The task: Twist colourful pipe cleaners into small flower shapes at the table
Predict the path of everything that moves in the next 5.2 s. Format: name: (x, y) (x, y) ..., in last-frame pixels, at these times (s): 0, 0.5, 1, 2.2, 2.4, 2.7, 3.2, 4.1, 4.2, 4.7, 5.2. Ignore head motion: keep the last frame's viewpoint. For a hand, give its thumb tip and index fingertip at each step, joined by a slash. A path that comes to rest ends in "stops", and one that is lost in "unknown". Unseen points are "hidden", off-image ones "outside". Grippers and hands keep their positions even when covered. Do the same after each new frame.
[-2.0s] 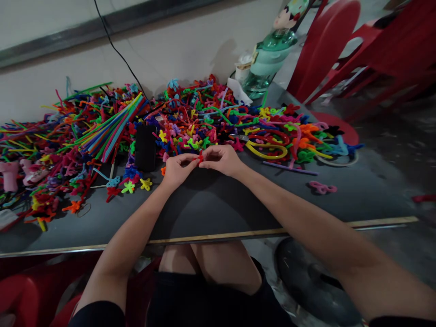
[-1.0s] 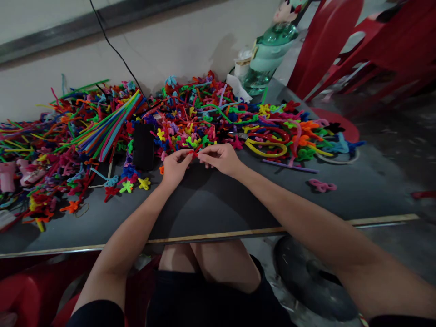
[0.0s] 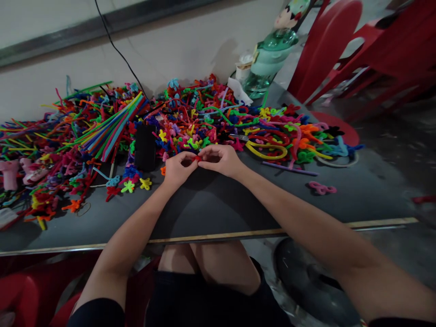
right hand: (198, 166)/(198, 157) (198, 157)/(197, 150) (200, 156)/(202, 155) (200, 156)/(202, 155) (201, 156)/(201, 156) (201, 155)/(201, 156) (200, 153)/(199, 151) (198, 156)/(198, 153) (198, 156)/(199, 155) (200, 156)/(199, 153) (202, 155)/(196, 150)

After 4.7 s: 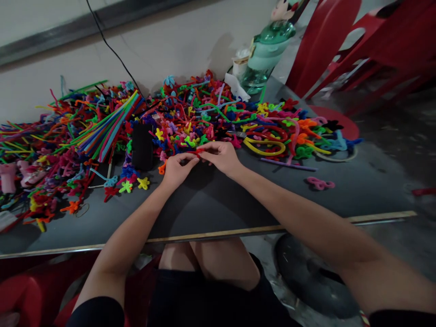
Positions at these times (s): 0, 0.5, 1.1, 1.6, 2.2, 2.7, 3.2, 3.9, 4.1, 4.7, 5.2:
left hand: (199, 158)/(197, 160) (195, 155)/(194, 156) (195, 153)/(192, 161) (188, 149)/(190, 147) (195, 155)/(192, 157) (191, 151)/(193, 157) (196, 155)/(196, 151) (195, 155)/(194, 153) (191, 152)/(189, 149) (189, 151)/(189, 152) (192, 154)/(190, 157)
right hand: (196, 154)/(196, 151) (199, 153)/(193, 148) (194, 157)/(192, 156) (194, 151)/(192, 151) (192, 155)/(192, 152) (194, 159)/(188, 156) (202, 156)/(191, 147) (197, 153)/(195, 151) (195, 154)/(191, 150) (193, 152)/(192, 150) (191, 154)/(192, 154)

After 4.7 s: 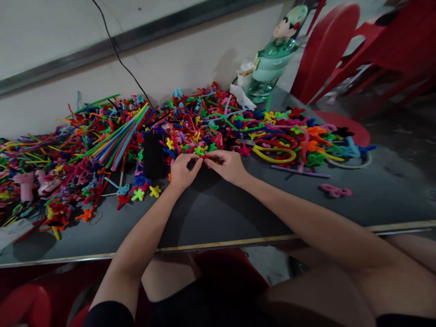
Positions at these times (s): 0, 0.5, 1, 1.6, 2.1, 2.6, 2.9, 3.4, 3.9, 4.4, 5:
left hand: (200, 159)/(199, 160) (203, 162)/(201, 165) (201, 158)/(203, 153) (206, 166)/(205, 160) (207, 165)/(209, 160) (207, 163)/(208, 159) (203, 157)/(203, 159) (206, 163)/(207, 162) (203, 158)/(204, 161) (206, 158)/(201, 169) (205, 159)/(200, 170)

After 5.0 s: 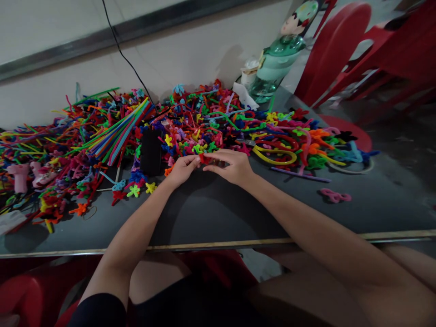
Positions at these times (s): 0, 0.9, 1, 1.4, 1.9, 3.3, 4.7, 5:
left hand: (203, 157)/(198, 169) (199, 154)/(200, 159) (200, 155)/(201, 162) (202, 157)/(202, 164) (203, 159)/(202, 166) (201, 157)/(202, 158) stops
right hand: (205, 167)/(202, 157) (210, 159)/(204, 152) (208, 161)/(203, 153) (206, 166)/(201, 161) (207, 163)/(202, 163) (204, 161)/(204, 161) stops

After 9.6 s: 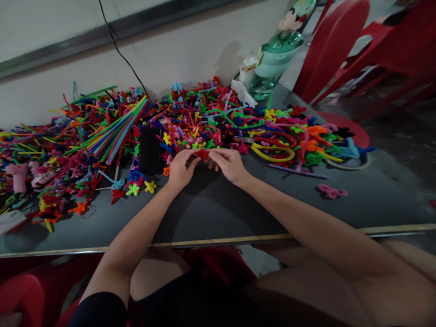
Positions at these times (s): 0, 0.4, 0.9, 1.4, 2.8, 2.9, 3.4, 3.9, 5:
red pipe cleaner flower: (202, 155) (195, 150) (201, 152) (205, 166) (205, 166) (205, 166) (205, 166) (205, 166) hidden
green pipe cleaner: (234, 124) (234, 124) (234, 124) (234, 124) (227, 71) (226, 68) hidden hidden hidden
pink pipe cleaner: hidden hidden hidden hidden hidden hidden hidden (123, 133) (256, 170)
left hand: (198, 158)/(200, 150) (195, 154)/(194, 146) (199, 156)/(198, 148) (206, 165)/(205, 145) (206, 168)/(211, 167) (206, 167)/(210, 165) (202, 162)/(206, 158) (114, 147)/(109, 146) (200, 164)/(199, 171)
right hand: (207, 153)/(203, 156) (206, 153)/(202, 153) (202, 158)/(200, 149) (210, 148)/(207, 140) unknown

